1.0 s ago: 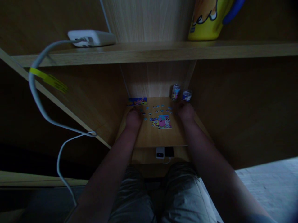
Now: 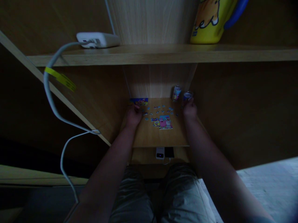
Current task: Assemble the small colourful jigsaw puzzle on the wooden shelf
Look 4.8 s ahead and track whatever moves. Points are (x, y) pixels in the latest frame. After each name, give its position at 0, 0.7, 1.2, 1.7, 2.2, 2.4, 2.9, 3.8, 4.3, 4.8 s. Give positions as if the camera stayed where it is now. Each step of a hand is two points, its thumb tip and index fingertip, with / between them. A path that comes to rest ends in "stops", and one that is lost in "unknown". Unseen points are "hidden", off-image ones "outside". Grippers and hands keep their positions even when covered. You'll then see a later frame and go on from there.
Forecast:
left hand: (139, 110)/(140, 109) (140, 110)/(140, 110) (140, 110)/(141, 110) (139, 110)/(141, 109) (149, 113)/(150, 109) (151, 114)/(151, 111) (133, 106)/(137, 105) (138, 115)/(141, 116) (145, 115)/(146, 115) (147, 120)/(146, 118)

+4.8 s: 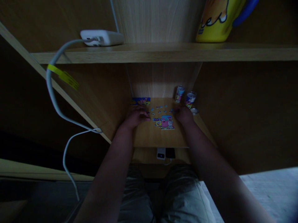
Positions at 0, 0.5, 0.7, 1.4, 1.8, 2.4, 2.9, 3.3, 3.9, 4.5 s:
small light-blue jigsaw piece: (149, 119) (148, 113) (149, 112) (149, 113) (149, 117) (150, 116) (150, 116) (150, 116) (158, 117) (161, 117)
left hand: (149, 120)/(148, 118) (149, 113)/(147, 114) (148, 112)/(147, 114) (148, 113)/(147, 111) (148, 116)/(149, 116) (147, 115)/(148, 115) (150, 118)/(150, 118) (150, 119)/(149, 117) (158, 117)/(157, 117) (158, 118)/(158, 119)
right hand: (177, 111)/(175, 111) (177, 111)/(176, 111) (177, 111)/(175, 111) (176, 111)/(175, 110) (176, 110)/(175, 110) (176, 110)/(176, 109) (178, 111)/(176, 109) (176, 108)/(175, 108) (160, 115)/(159, 115) (161, 115)/(160, 115)

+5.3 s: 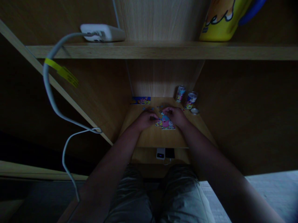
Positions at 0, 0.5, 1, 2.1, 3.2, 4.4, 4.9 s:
small light-blue jigsaw piece: (162, 114) (161, 114) (160, 114) (148, 116) stops
left hand: (160, 121)/(159, 121) (158, 118)/(158, 118) (158, 116)/(158, 115) (141, 113)/(140, 111) (145, 112)/(147, 109) (141, 109)/(144, 108) (141, 109)/(145, 108)
right hand: (163, 113)/(161, 113) (162, 113)/(160, 113) (159, 114)/(160, 112) (179, 107)/(178, 106) (182, 106)/(181, 105) (203, 99)/(198, 102) (198, 99)/(193, 99)

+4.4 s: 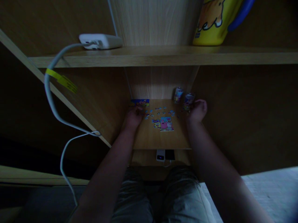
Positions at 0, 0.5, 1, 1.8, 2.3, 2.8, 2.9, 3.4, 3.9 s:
right hand: (200, 101)/(195, 103) (195, 100)/(190, 101) (191, 100)/(188, 99) (193, 99)/(195, 103) (192, 98)/(194, 103) (192, 98)/(193, 103) (192, 98)/(193, 103) stops

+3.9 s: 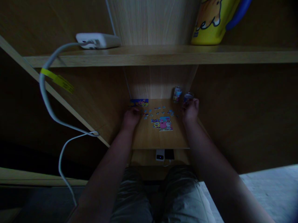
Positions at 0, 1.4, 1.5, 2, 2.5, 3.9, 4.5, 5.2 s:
left hand: (138, 112)/(140, 112) (153, 111)/(155, 111) (145, 107)/(148, 109) (142, 107)/(144, 109) (142, 107)/(144, 110) (140, 107)/(143, 109) (139, 107)/(142, 108) (136, 108)/(140, 107)
right hand: (191, 98)/(190, 102) (185, 103)/(182, 103) (183, 105)/(180, 106) (176, 108)/(174, 108) (173, 110)/(172, 110) unknown

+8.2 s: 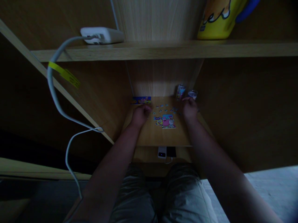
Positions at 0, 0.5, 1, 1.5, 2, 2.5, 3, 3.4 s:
small blue patterned jigsaw piece: (151, 110) (159, 113) (161, 115) stops
left hand: (150, 111)/(151, 111) (159, 113)/(158, 111) (156, 113)/(157, 114) (159, 118)/(156, 121) (158, 118)/(156, 121) (146, 107)/(149, 108) (144, 106)/(145, 107) (141, 105)/(142, 106)
right hand: (183, 100)/(180, 101) (160, 114)/(159, 112) (161, 114)/(161, 114) (160, 115)/(162, 116) (161, 117)/(162, 117) (168, 106)/(168, 108) (170, 105)/(170, 108) (171, 105)/(170, 107)

